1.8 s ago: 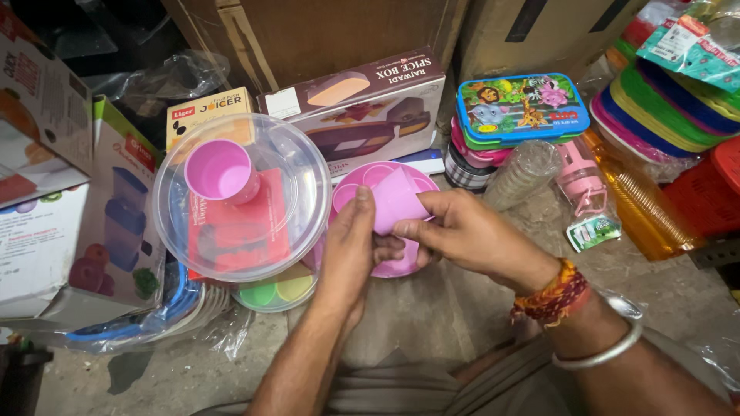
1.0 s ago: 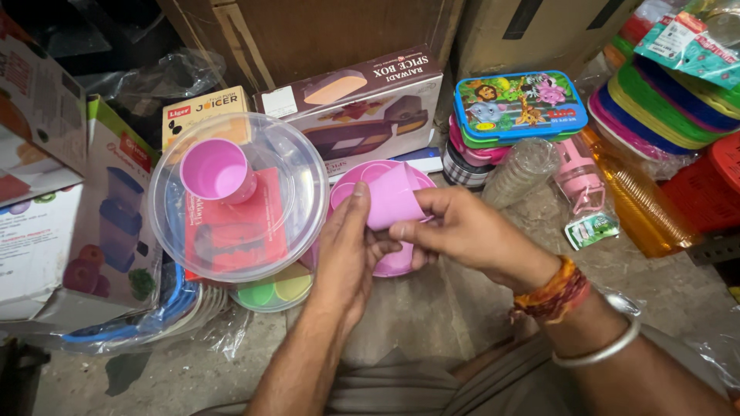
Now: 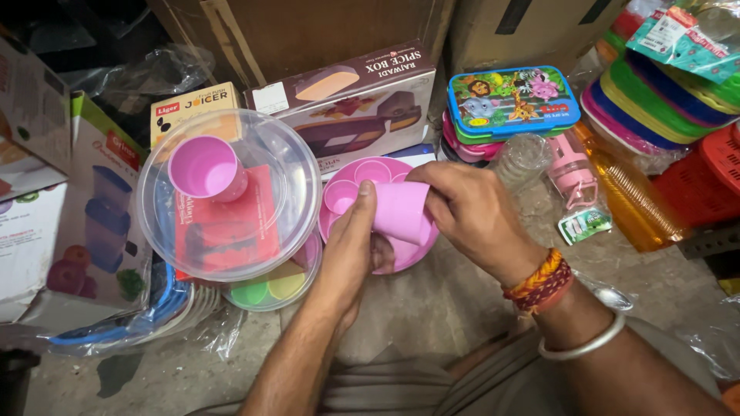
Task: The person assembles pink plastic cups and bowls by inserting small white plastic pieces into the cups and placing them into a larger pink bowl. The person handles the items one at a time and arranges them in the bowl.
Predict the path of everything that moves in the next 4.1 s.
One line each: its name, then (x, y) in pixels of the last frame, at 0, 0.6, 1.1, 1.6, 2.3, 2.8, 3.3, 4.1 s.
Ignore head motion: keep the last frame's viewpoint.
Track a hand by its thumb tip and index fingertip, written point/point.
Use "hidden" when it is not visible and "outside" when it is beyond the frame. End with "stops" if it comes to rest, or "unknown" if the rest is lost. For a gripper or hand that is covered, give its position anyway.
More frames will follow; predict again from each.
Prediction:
pink plastic cup: (400, 210) (402, 218) (411, 223) (406, 226) (411, 226) (420, 225) (310, 177) (257, 191)
left hand: (367, 187)/(399, 207) (381, 197)/(400, 196) (387, 199)/(411, 212) (375, 193)/(407, 218) (392, 203)/(406, 207) (428, 263)/(420, 195) (352, 190)/(271, 132) (311, 192)/(264, 189)
right hand: (428, 192)/(413, 179) (417, 201)/(418, 194) (419, 201)/(426, 190) (424, 203)/(424, 196) (411, 205)/(425, 200) (420, 210)/(417, 193) (429, 173)/(416, 184) (394, 254)/(381, 240)

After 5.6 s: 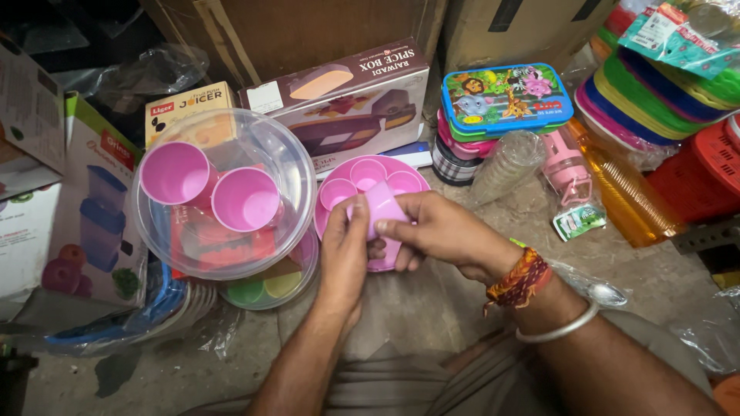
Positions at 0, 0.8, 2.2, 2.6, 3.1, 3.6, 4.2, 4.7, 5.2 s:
pink plastic cup: (382, 210) (378, 200) (373, 221) (390, 215) (376, 196) (376, 185) (372, 194) (375, 195) (369, 193)
left hand: (361, 202)/(372, 200) (362, 200)/(365, 178) (339, 194)/(378, 213) (370, 205)/(379, 187) (348, 191)/(374, 195) (352, 190)/(361, 170) (348, 188)/(383, 194) (353, 197)/(371, 193) (349, 194)/(373, 191)
right hand: (378, 227)/(372, 233) (383, 214)/(375, 216) (393, 200)/(394, 172) (405, 209)/(401, 210) (418, 165)/(414, 144) (375, 226)/(382, 146) (380, 220)/(374, 170) (379, 218)/(367, 172) (379, 209)/(363, 167)

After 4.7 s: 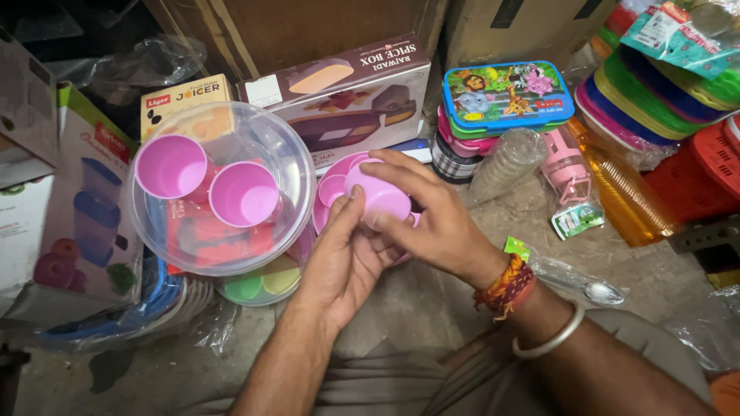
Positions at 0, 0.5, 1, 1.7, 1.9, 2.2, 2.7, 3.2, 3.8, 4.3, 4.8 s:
pink plastic cup: (378, 194) (373, 191) (374, 187) (368, 189) (372, 191) (393, 184) (377, 202) (369, 210) (363, 201) (381, 229) (386, 215)
left hand: (353, 194)/(371, 191) (348, 192)/(374, 188) (352, 194)/(372, 185) (340, 185)/(382, 190) (338, 187)/(389, 190) (353, 194)/(366, 184) (351, 194)/(366, 181) (327, 188)/(356, 197) (334, 184)/(353, 199) (346, 187)/(377, 227) (356, 195)/(380, 202)
right hand: (379, 216)/(368, 169) (380, 207)/(364, 163) (380, 223)/(373, 151) (389, 220)/(378, 150) (388, 224)/(379, 157) (387, 217)/(397, 161) (377, 234)/(369, 221) (371, 251)/(374, 242) (363, 215)/(375, 234) (396, 220)/(378, 194) (404, 196)/(397, 192)

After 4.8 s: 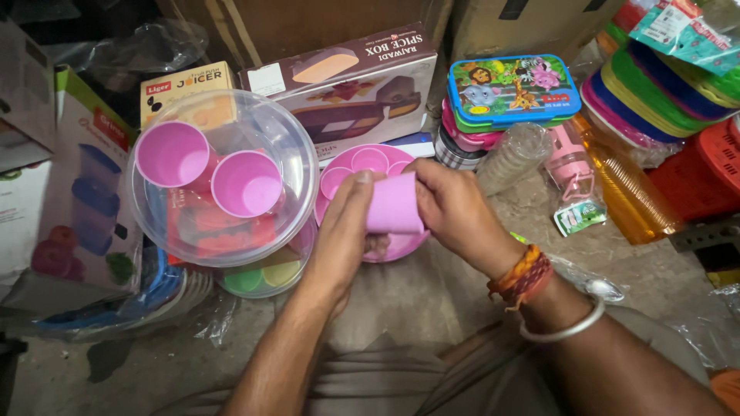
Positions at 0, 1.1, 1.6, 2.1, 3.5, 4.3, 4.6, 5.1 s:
pink plastic cup: (393, 205) (421, 197) (403, 169) (138, 115) (173, 155) stops
pink plastic cup: (401, 169) (401, 169) (401, 169) (401, 169) (392, 179) (386, 188) (384, 204) (408, 208)
left hand: (364, 183)/(388, 191) (424, 229)/(404, 175) (420, 207)/(371, 127) (188, 152)/(79, 98) (402, 212)/(362, 168) (352, 181)/(371, 179) (343, 181)/(378, 209) (380, 192)/(400, 195)
right hand: (412, 185)/(405, 181) (417, 203)/(410, 185) (462, 119)/(432, 151) (414, 173)/(407, 171) (407, 174)/(405, 167) (381, 218)/(371, 217) (394, 238)/(387, 218) (404, 197)/(411, 187)

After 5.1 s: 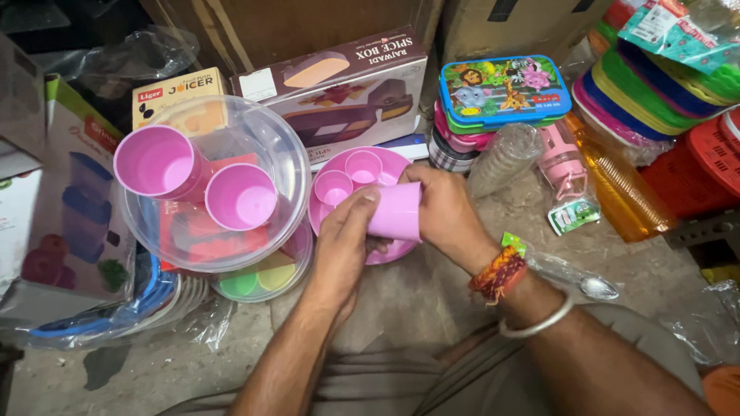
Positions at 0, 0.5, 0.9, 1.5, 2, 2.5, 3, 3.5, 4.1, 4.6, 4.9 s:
pink plastic cup: (394, 211) (391, 223) (403, 206) (401, 206) (405, 214) (397, 198) (398, 194) hidden hidden hidden (387, 225)
left hand: (369, 196)/(389, 198) (363, 186)/(384, 217) (387, 208)/(384, 179) (394, 215)/(392, 181) (377, 203)/(387, 185) (374, 203)/(373, 178) (384, 204)/(364, 169) (366, 203)/(383, 196) (368, 210)/(386, 198) (373, 214)/(390, 208) (379, 208)/(391, 202)
right hand: (393, 199)/(400, 190) (388, 207)/(398, 197) (388, 206)/(395, 193) (399, 203)/(405, 192) (404, 202)/(408, 195) (406, 191)/(404, 178) (403, 179)/(396, 174) (359, 232)/(352, 183) (346, 237)/(350, 171) (360, 203)/(372, 138) (397, 170)/(369, 185)

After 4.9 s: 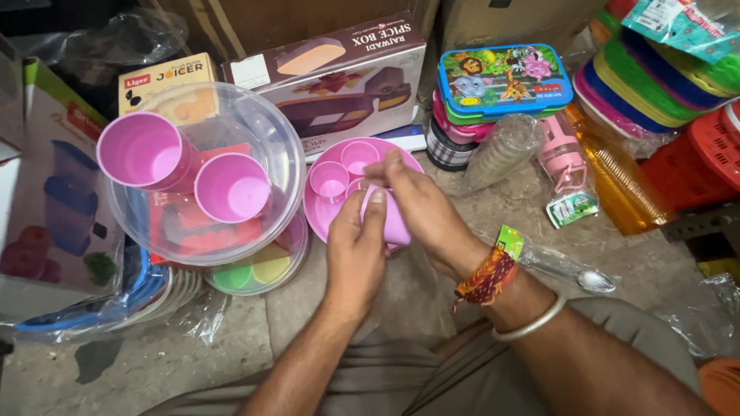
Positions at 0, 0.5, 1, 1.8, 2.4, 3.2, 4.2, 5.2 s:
pink plastic cup: (385, 216) (377, 179) (373, 185) (370, 166) (265, 108) (235, 144) stops
pink plastic cup: (328, 180) (328, 180) (328, 180) (328, 180) (328, 180) (328, 180) (324, 154) (363, 185)
left hand: (378, 198)/(390, 192) (393, 203)/(353, 159) (344, 190)/(351, 183) (315, 165)/(362, 158) (354, 198)/(368, 200) (324, 199)/(327, 199) (322, 204)/(327, 206) (347, 181)/(352, 168)
right hand: (396, 159)/(367, 174) (386, 154)/(377, 167) (368, 205)/(369, 217) (387, 190)/(383, 161) (282, 144)/(288, 112) (364, 172)/(357, 151) (340, 190)/(328, 178) (364, 173)/(351, 181)

